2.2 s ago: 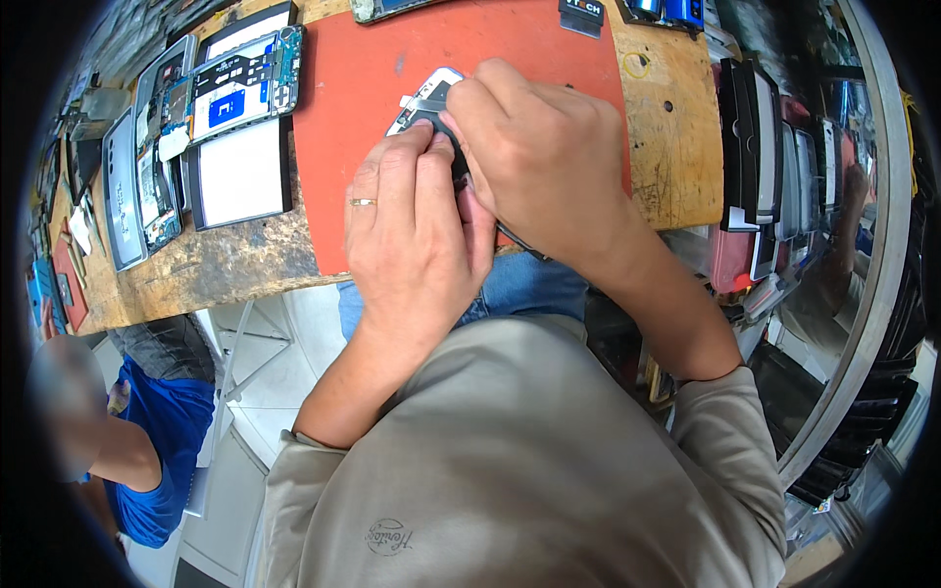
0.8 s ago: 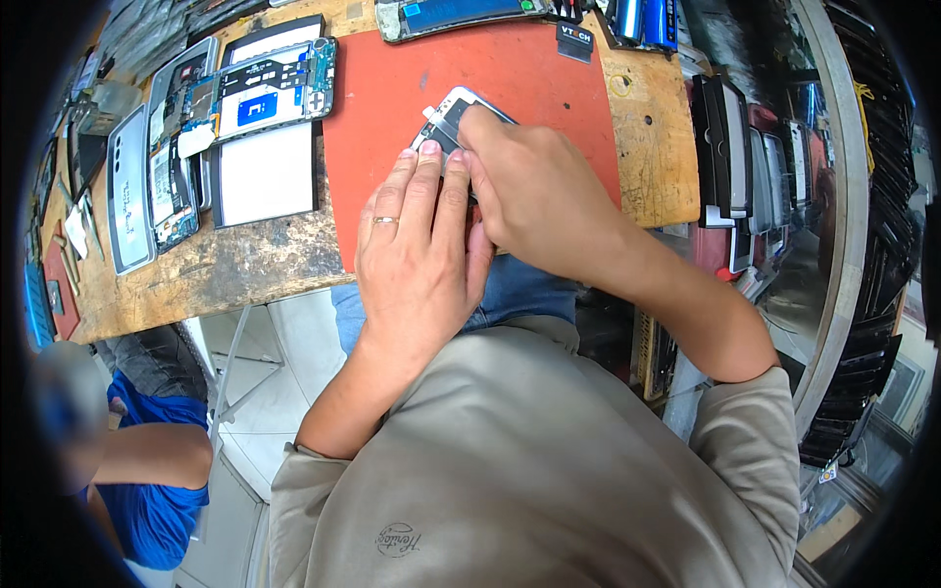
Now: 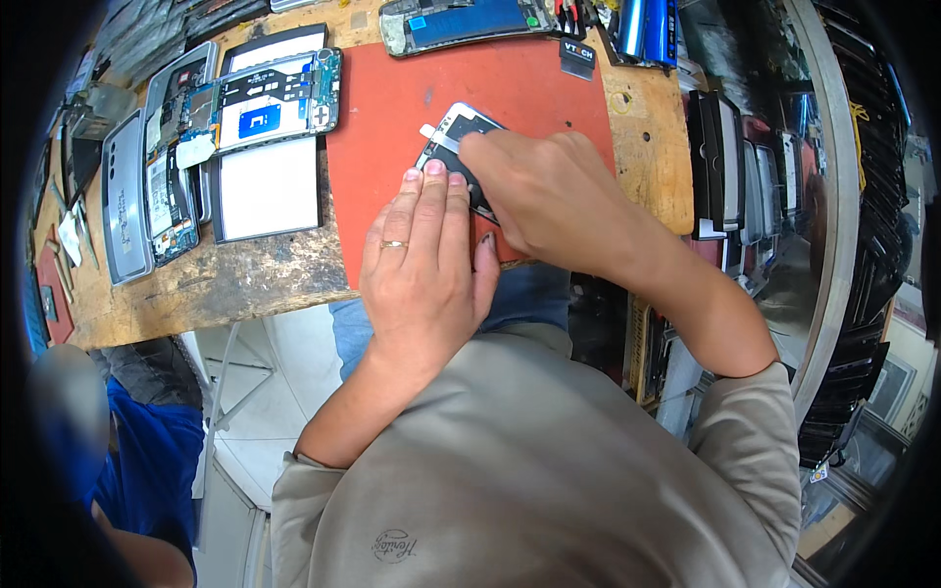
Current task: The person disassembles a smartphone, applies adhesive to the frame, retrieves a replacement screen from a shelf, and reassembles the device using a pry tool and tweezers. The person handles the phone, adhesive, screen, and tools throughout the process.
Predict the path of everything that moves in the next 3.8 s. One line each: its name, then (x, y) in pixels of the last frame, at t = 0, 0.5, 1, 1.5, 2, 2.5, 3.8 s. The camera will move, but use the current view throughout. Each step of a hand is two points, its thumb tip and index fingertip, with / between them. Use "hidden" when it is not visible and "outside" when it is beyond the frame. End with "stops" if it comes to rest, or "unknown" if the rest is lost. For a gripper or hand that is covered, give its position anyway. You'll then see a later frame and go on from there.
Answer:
black phone screen assembly: (473, 176) (470, 178) (505, 182) stops
flat metal pry tool: (445, 141) (454, 136) (487, 164) stops
translucent squeeze bottle: hidden (109, 100) (109, 100) (104, 98) (543, 240) (509, 212) (553, 191)
left hand: (475, 239)/(453, 178) (471, 232)/(453, 178) (263, 149)/(231, 125) (99, 90)/(73, 117) (368, 252)/(371, 257) (372, 238)/(370, 253) (374, 240)/(374, 253)
right hand: (490, 208)/(485, 171) (489, 171)/(495, 154) (541, 168)/(554, 118) (573, 233)/(590, 194) (516, 255)/(564, 201) (492, 230)/(530, 179) (536, 198)/(553, 175)

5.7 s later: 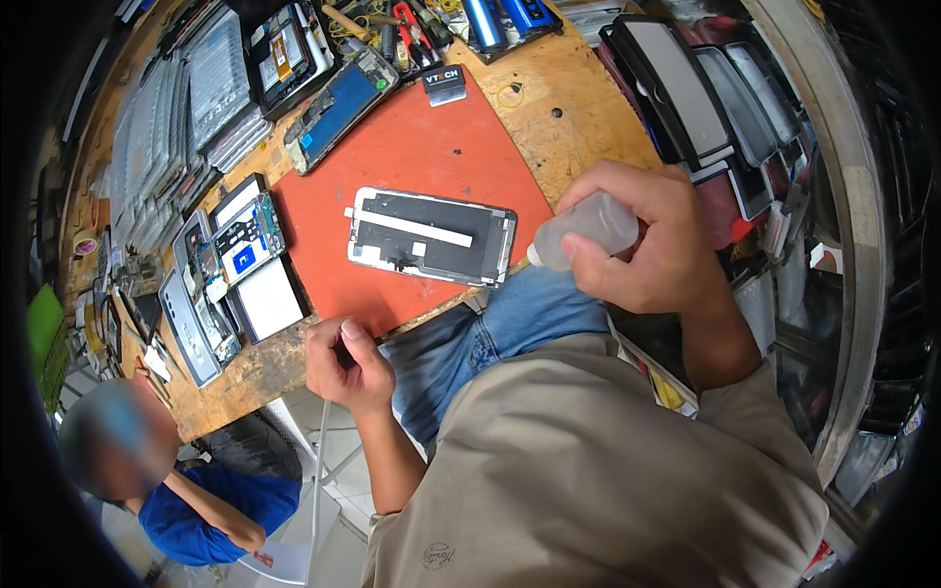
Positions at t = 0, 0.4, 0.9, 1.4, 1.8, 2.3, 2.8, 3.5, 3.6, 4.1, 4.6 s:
translucent squeeze bottle: (585, 234) (584, 224) (600, 186) (587, 275) (599, 276) (584, 259) (573, 259) (515, 222) (506, 220) (477, 211) (459, 214)
left hand: (344, 319)/(351, 324) (342, 313)/(349, 320) (342, 312)/(350, 319) (350, 311)/(355, 316) (354, 308)/(357, 309) (378, 290)/(363, 259) (375, 285)/(363, 257) (373, 280)/(365, 256) stops
right hand: (569, 247)/(579, 224) (563, 233)/(579, 213) (578, 192)/(598, 173) (575, 289)/(592, 242) (584, 293)/(602, 237) (566, 273)/(585, 228) (560, 274)/(575, 229) (500, 229)/(507, 191) (492, 227)/(498, 186) (461, 221)/(469, 176) (441, 223)/(447, 181)

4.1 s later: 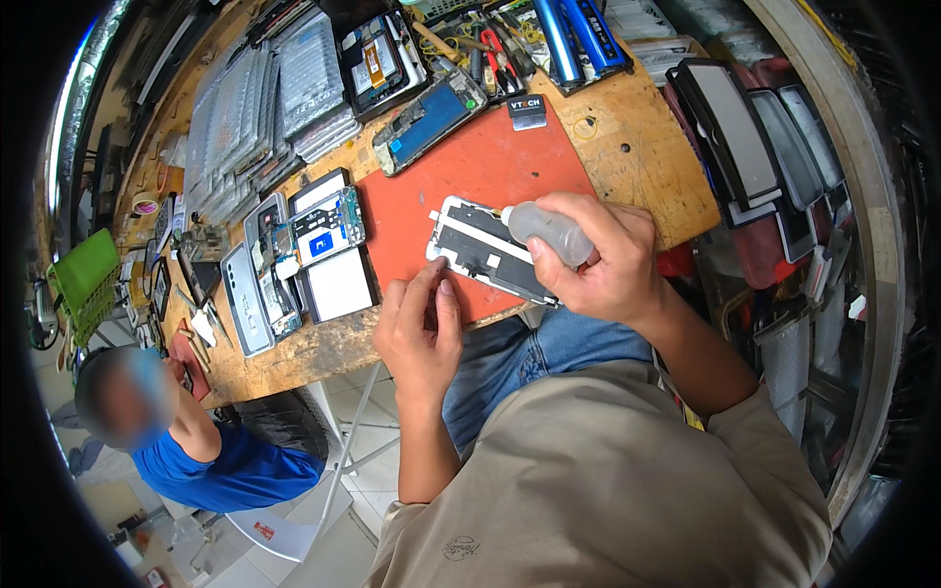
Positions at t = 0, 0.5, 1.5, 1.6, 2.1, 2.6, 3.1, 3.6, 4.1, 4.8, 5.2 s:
flat metal pry tool: (485, 238) (485, 238) (485, 238) (485, 238) (470, 217) (458, 214) (449, 220) (451, 220) (451, 220) (485, 193) (485, 193)
translucent squeeze bottle: (550, 234) (533, 234) (501, 3) outside (514, 3) stops
left hand: (441, 284)/(438, 263) (442, 283)/(439, 262) (447, 284)/(442, 265) (451, 286)/(443, 267) (473, 286)/(462, 258) (484, 288)/(461, 257) (480, 289)/(459, 258) (478, 290)/(457, 259) (476, 292)/(455, 259) (474, 288)/(456, 261) (474, 298)/(464, 299)
right hand: (534, 241)/(546, 201) (516, 241)/(527, 204) (494, 19)/outside (491, 18)/outside (504, 229)/(507, 210) (482, 216)/(494, 202) (486, 218)/(477, 208) (480, 225)/(482, 214) (479, 226)/(481, 215) (495, 104)/(489, 96) (497, 66)/(484, 35)

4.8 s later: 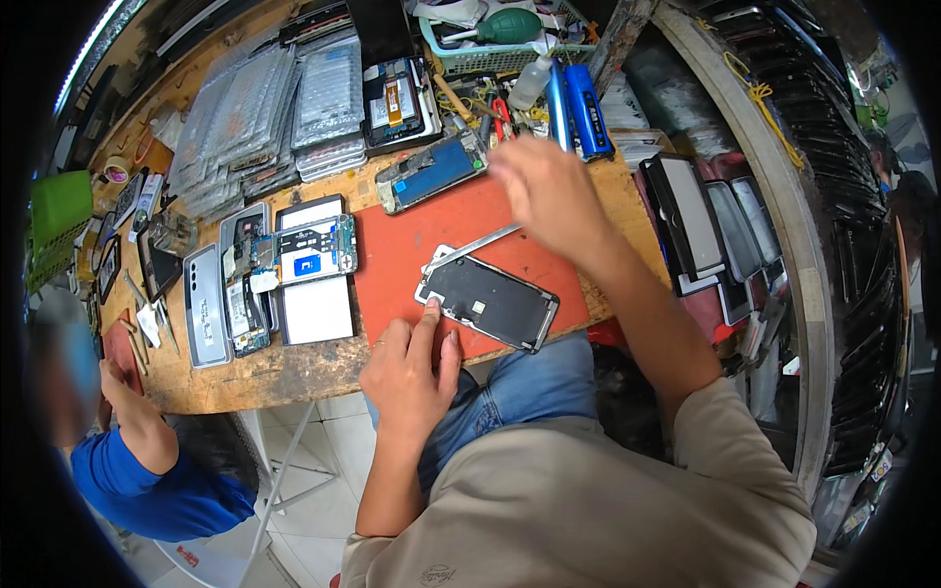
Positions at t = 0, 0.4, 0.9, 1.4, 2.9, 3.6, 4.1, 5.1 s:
black phone screen assembly: (488, 300) (486, 300) (491, 300) (480, 296) (458, 312) (468, 319) (458, 305) (475, 306)
flat metal pry tool: (473, 247) (473, 247) (474, 241) (463, 209) (463, 210) (461, 205) (460, 204) (446, 206)
red thread snips: (503, 119) hidden hidden hidden (461, 283) (462, 278) (471, 290) (465, 285)
left hand: (448, 333)/(436, 305) (449, 342)/(441, 341) (435, 254)/(423, 244) (441, 245)/(432, 236) (437, 246)/(430, 231) (439, 249)/(427, 243) (438, 248)/(426, 242) (431, 247)/(420, 240)
right hand: (499, 168)/(494, 159) (494, 133)/(488, 102) (497, 127)/(498, 93) (484, 104)/(474, 64) (442, 295)/(451, 280) (443, 289)/(448, 275) (451, 302)/(462, 290) (449, 299)/(456, 281)

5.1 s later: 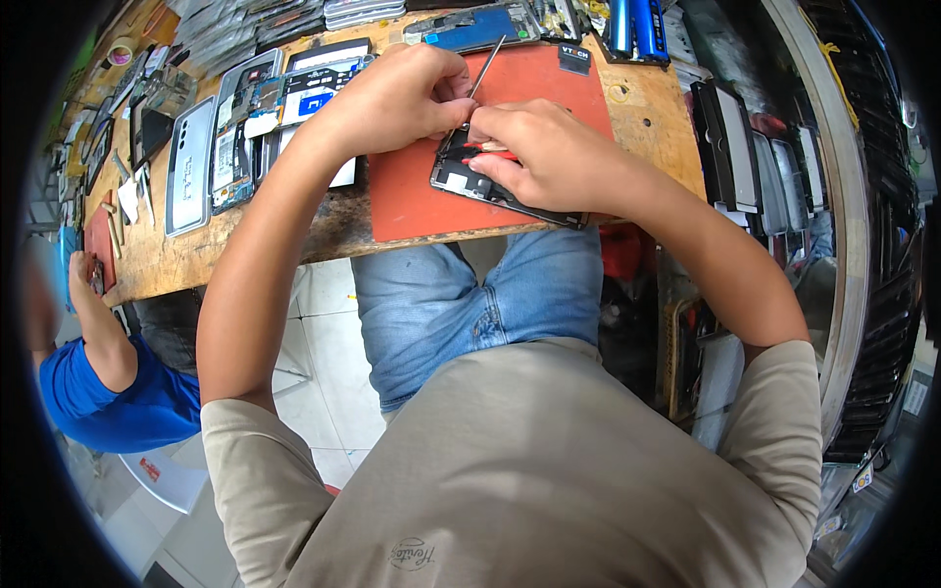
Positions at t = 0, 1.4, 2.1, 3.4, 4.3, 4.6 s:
black phone screen assembly: (497, 182) (499, 169) (497, 170) (501, 158) (438, 124) (438, 123)
flat metal pry tool: (485, 69) (458, 143) (456, 160) (496, 125) (629, 201) (597, 170)
red thread snips: (494, 151) (612, 128) stops
left hand: (461, 105)/(449, 98) (478, 204)/(442, 68) (469, 199)/(428, 71) (467, 200)/(438, 82) (413, 213)/(425, 195) (412, 208)/(419, 184)
right hand: (474, 162)/(484, 145) (472, 148)/(478, 126) (471, 167)/(482, 140) (510, 135)/(531, 125) (629, 207)/(625, 188) (601, 175)/(602, 143)

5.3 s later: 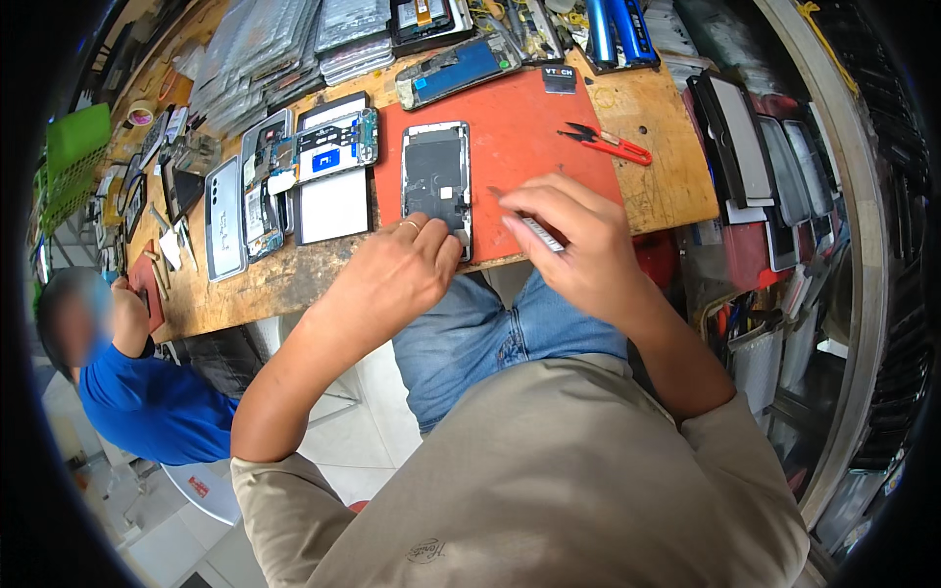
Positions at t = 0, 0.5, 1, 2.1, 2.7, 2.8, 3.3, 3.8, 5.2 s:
black phone screen assembly: (437, 188) (441, 181) (461, 153) (484, 168) (490, 177) (491, 178) (493, 181) (500, 175) (481, 196)
flat metal pry tool: (540, 232) (565, 281) (524, 303) (567, 288) (580, 303) (580, 306) (586, 298) (588, 289) (657, 268)
left hand: (428, 272)/(432, 259) (421, 263)/(425, 250) (455, 242)/(478, 188) (470, 230)/(491, 194) (509, 247)/(520, 227) (510, 247)/(523, 228) (513, 246)/(531, 230) (522, 240)/(537, 225) (435, 203)/(445, 200)
right hand: (515, 224)/(513, 205) (523, 253)/(520, 228) (505, 284)/(510, 274) (537, 248)/(541, 239) (555, 262)/(564, 260) (557, 263)/(565, 258) (565, 262)/(573, 252) (571, 262)/(573, 250) (592, 234)/(612, 239)

